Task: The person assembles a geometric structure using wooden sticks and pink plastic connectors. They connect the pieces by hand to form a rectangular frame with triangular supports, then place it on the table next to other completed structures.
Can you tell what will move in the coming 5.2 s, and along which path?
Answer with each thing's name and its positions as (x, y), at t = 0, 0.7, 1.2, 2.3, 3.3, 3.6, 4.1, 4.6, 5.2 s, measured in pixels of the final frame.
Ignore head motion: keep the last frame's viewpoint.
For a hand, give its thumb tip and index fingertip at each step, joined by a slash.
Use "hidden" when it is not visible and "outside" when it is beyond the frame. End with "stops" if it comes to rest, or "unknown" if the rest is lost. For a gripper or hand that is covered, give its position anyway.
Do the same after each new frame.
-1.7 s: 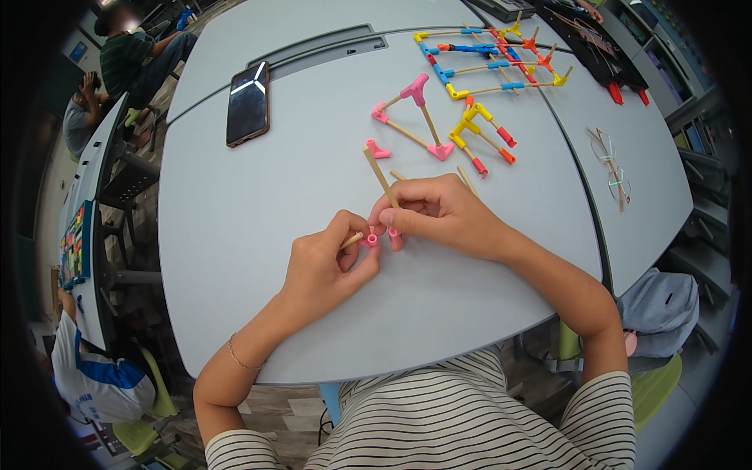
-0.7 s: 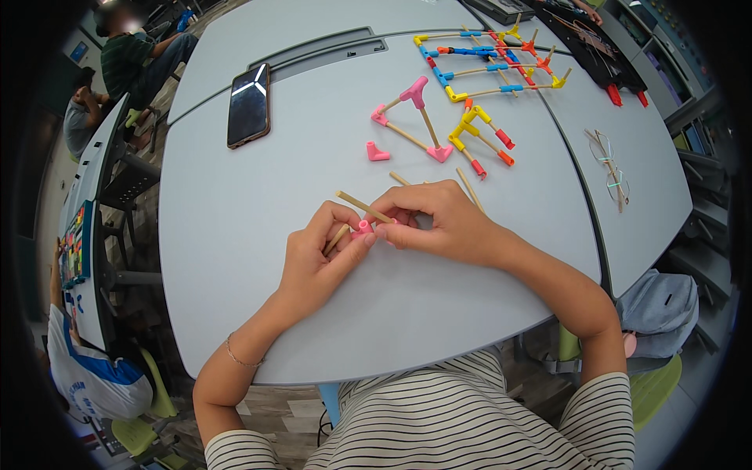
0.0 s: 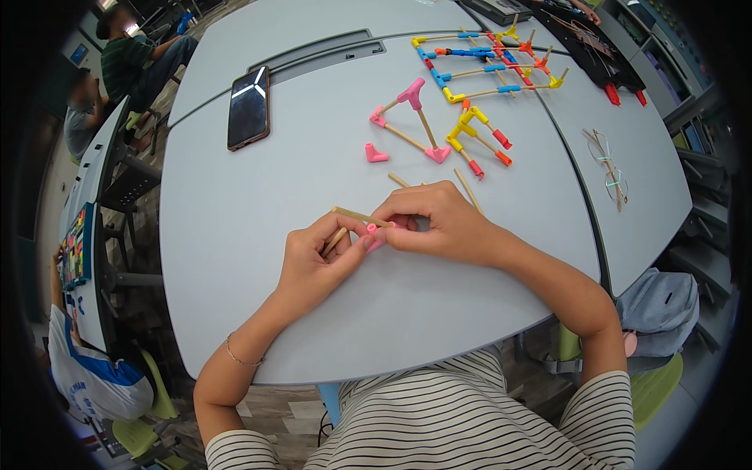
short wooden stick: (362, 217) (355, 230) (356, 227) (355, 263) (356, 239) (357, 222) (362, 214) (361, 213) (359, 241)
short wooden stick: (334, 242) (337, 244) (341, 242) hidden hidden (354, 249) (344, 247) (341, 243) (344, 240)
pink plastic connector: (397, 224) (398, 231) (398, 230) (395, 246) (399, 234) (401, 226) (401, 221) (400, 221) (400, 230)
pink plastic connector: (372, 234) (373, 243) (375, 246) hidden (379, 254) (376, 245) (379, 237) stops
left hand: (366, 239)/(366, 235) (367, 244)/(371, 233) (369, 242)/(372, 233) (376, 263)/(378, 250) (382, 261)/(375, 243) (376, 250)/(371, 238) (370, 244)/(368, 237) stops
right hand: (384, 237)/(376, 229) (385, 244)/(380, 233) (385, 242)/(379, 233) (390, 256)/(387, 241) (386, 250)/(386, 234) (384, 240)/(385, 227) (386, 234)/(383, 222) (387, 233)/(381, 224) (389, 244)/(382, 231)

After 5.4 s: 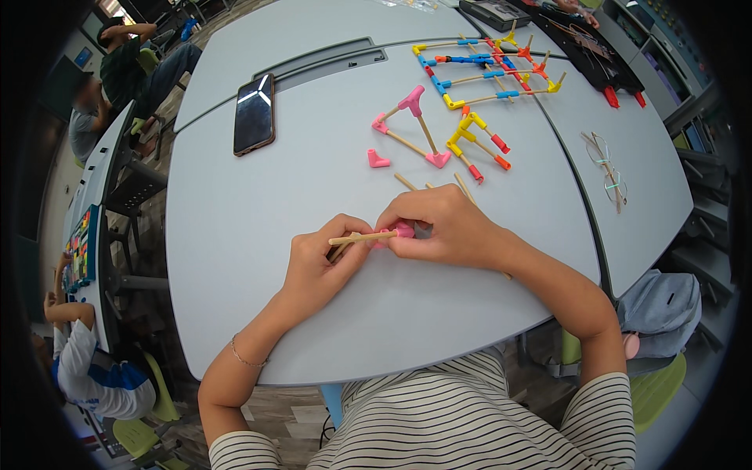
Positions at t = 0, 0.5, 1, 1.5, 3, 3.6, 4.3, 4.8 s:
short wooden stick: (362, 237) (361, 231) (362, 228) (361, 236) (359, 230) (361, 212) stops
short wooden stick: (338, 250) (346, 250) (347, 250) (359, 250) (351, 233) (351, 227) stops
pink plastic connector: (377, 160) (377, 160) (377, 160) (377, 160) (377, 160) (377, 160) (380, 164) (390, 182)
left hand: (368, 240)/(369, 237) (371, 244)/(374, 236) (371, 245)/(372, 239) (375, 250)/(372, 242) (361, 230)/(372, 233) (362, 224)/(369, 235) (363, 227)/(373, 230) (362, 226)/(378, 217)
right hand: (392, 245)/(389, 232) (387, 247)/(387, 233) (386, 247)/(385, 235) (386, 248)/(390, 237) (382, 242)/(388, 231) (401, 206)/(403, 197) (397, 182)/(389, 176) (411, 196)/(394, 172)

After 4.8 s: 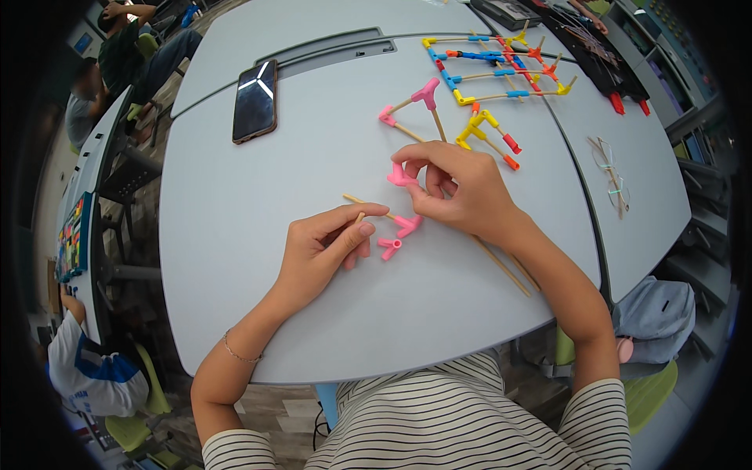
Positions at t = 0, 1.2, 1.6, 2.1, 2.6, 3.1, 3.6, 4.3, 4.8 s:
short wooden stick: (368, 207) (368, 207) (368, 207) (368, 207) (373, 211) (379, 179) (377, 185) (389, 202) (391, 206)
short wooden stick: (358, 220) (369, 219) (358, 213) (344, 205) (339, 232) (341, 218) (334, 216) (372, 252) (381, 256)
pink plastic connector: (408, 226) (408, 226) (408, 226) (408, 226) (406, 230) (416, 220) (428, 209) (443, 217) (455, 224)
pink plastic connector: (399, 176) (390, 208) (389, 226) (362, 194) (348, 179) (342, 168) (343, 166) (354, 201) (353, 209)
left hand: (368, 221)/(384, 212) (363, 217)/(382, 235) (369, 224)/(379, 246) (345, 199)/(370, 206) (339, 194)/(359, 195) (336, 189)/(342, 155) (333, 189)/(342, 156) (352, 209)/(348, 193) (357, 220)/(348, 201)
right hand: (419, 192)/(403, 166) (406, 210)/(380, 197) (414, 218)/(388, 208) (410, 210)/(402, 189) (403, 215)/(410, 203) (405, 201)/(415, 198) (408, 208)/(420, 202) (406, 213)/(429, 218) (406, 220)/(436, 224)

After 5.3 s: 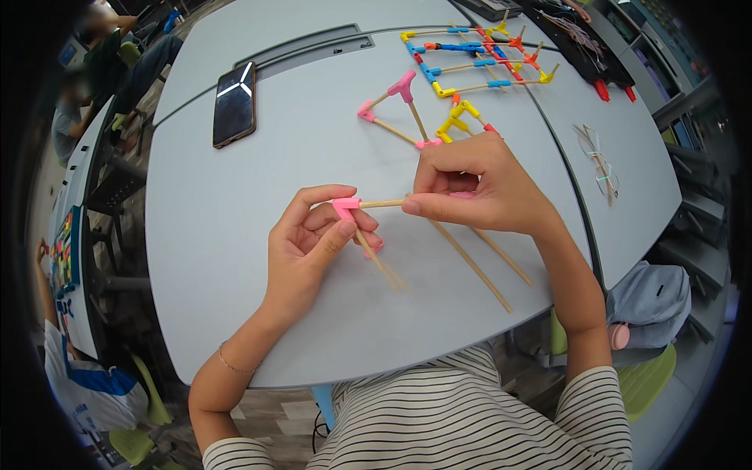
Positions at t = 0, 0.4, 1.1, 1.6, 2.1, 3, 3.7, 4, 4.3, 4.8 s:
short wooden stick: (385, 203) (426, 145) (390, 214) (379, 236) (359, 188) (341, 158) (343, 168) (352, 179) (361, 184) (367, 194)
short wooden stick: (376, 258) (363, 258) (376, 265) (384, 272) (349, 248) (343, 220) (357, 225) (343, 239) (343, 240) (343, 248)
short wooden stick: (450, 173) (450, 173) (450, 173) (450, 173) (467, 199) (389, 250) (419, 143) (437, 144) (443, 157) (437, 166)
pink plastic connector: (462, 195) (519, 169) (463, 213) (446, 234) (413, 186) (383, 144) (385, 143) (386, 174) (401, 178) (414, 195)
pink plastic connector: (344, 207) (329, 212) (345, 219) (349, 235) (314, 197) (303, 180) (305, 196) (311, 197) stops
left hand: (353, 223)/(354, 193) (337, 222)/(337, 199) (349, 229)/(348, 207) (354, 249)/(350, 225) (320, 207)/(323, 185) (312, 190)/(310, 168) (322, 206)/(309, 181) (323, 211)/(313, 178) (321, 214)/(314, 184) (316, 204)/(318, 179)
right hand: (410, 208)/(439, 204) (457, 160)/(469, 165) (413, 221)/(432, 219) (393, 239)/(413, 241) (449, 171)/(477, 174) (410, 263)/(415, 251) (437, 149)/(403, 144) (409, 168)/(405, 164) (400, 180)/(405, 185) (400, 202)/(423, 214)

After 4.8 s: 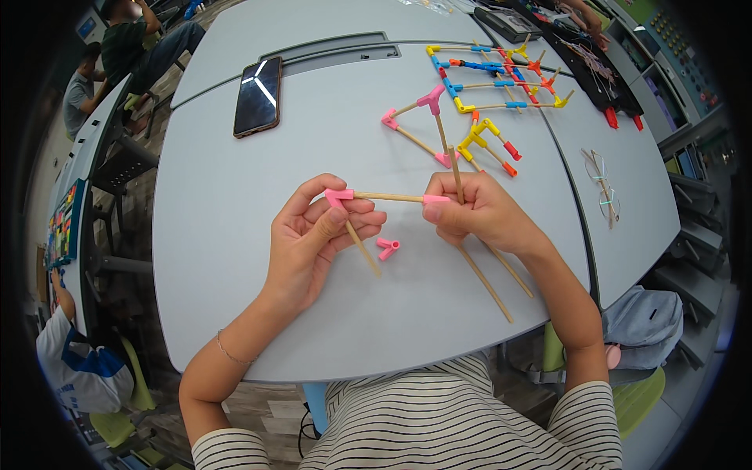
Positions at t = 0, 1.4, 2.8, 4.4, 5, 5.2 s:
short wooden stick: (388, 197) (401, 297) (403, 271) (319, 227) (327, 223) (330, 226)
short wooden stick: (361, 247) (449, 316) (448, 273) (361, 203) (368, 205) (376, 211)
short wooden stick: (457, 177) (389, 223) (432, 229) (340, 169) (350, 171) (357, 175)
pink plastic connector: (436, 202) (406, 259) (382, 240) (310, 189) (317, 188) (321, 185)
pink plastic connector: (388, 248) (388, 248) (388, 248) (388, 248) (391, 271) (417, 209)
pink plastic connector: (337, 197) (400, 332) (430, 295) (347, 264) (351, 261) (354, 263)
left hand: (339, 202)/(342, 178) (397, 266)/(399, 223) (381, 246)/(391, 224) (296, 179)/(314, 180) (303, 176)/(322, 177) (311, 177)/(329, 178)
right hand: (420, 208)/(440, 221) (396, 234)/(389, 249) (422, 239)/(418, 237) (382, 276)/(364, 259) (395, 279)/(385, 273) (421, 224)/(405, 209)

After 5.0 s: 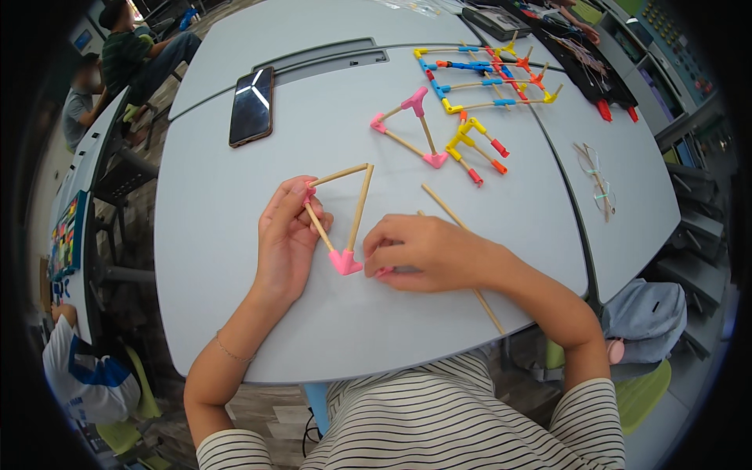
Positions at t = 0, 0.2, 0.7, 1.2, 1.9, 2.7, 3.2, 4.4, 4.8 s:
short wooden stick: (320, 227) (323, 229) (358, 244) (358, 243) (340, 255) (372, 276) (396, 291) (391, 308) (396, 318)
short wooden stick: (360, 208) (367, 213) (412, 235) (410, 231) (328, 263) (391, 237) (408, 269) (411, 283) (417, 281)
short wooden stick: (340, 175) (347, 178) (385, 200) (384, 196) (311, 240) (376, 244) (381, 261) hidden (385, 258)
pink plastic connector: (309, 193) (313, 190) (336, 205) (334, 205) hidden hidden hidden hidden hidden
pink plastic connector: (383, 271) (405, 210) (417, 176) (422, 179) (404, 224) (406, 213) (396, 246) stops
pink plastic connector: (344, 263) (348, 265) (387, 277) (386, 275) (361, 278) (398, 222) (421, 285) (417, 308) (430, 319)
left hand: (295, 182)/(314, 182) (303, 183)/(321, 183) (339, 201)/(351, 200) (338, 200)/(347, 200) (338, 203)/(340, 228) (373, 247)/(389, 252) (386, 261)/(394, 280) (387, 264)/(395, 281) (391, 259)/(400, 277)
right hand: (388, 280)/(378, 274) (411, 224)/(394, 210) (424, 174)/(409, 162) (425, 165)/(410, 158) (398, 211)/(394, 208) (409, 211)/(394, 193) (400, 249)/(391, 229) (401, 253)/(392, 237) (397, 241)/(387, 234)

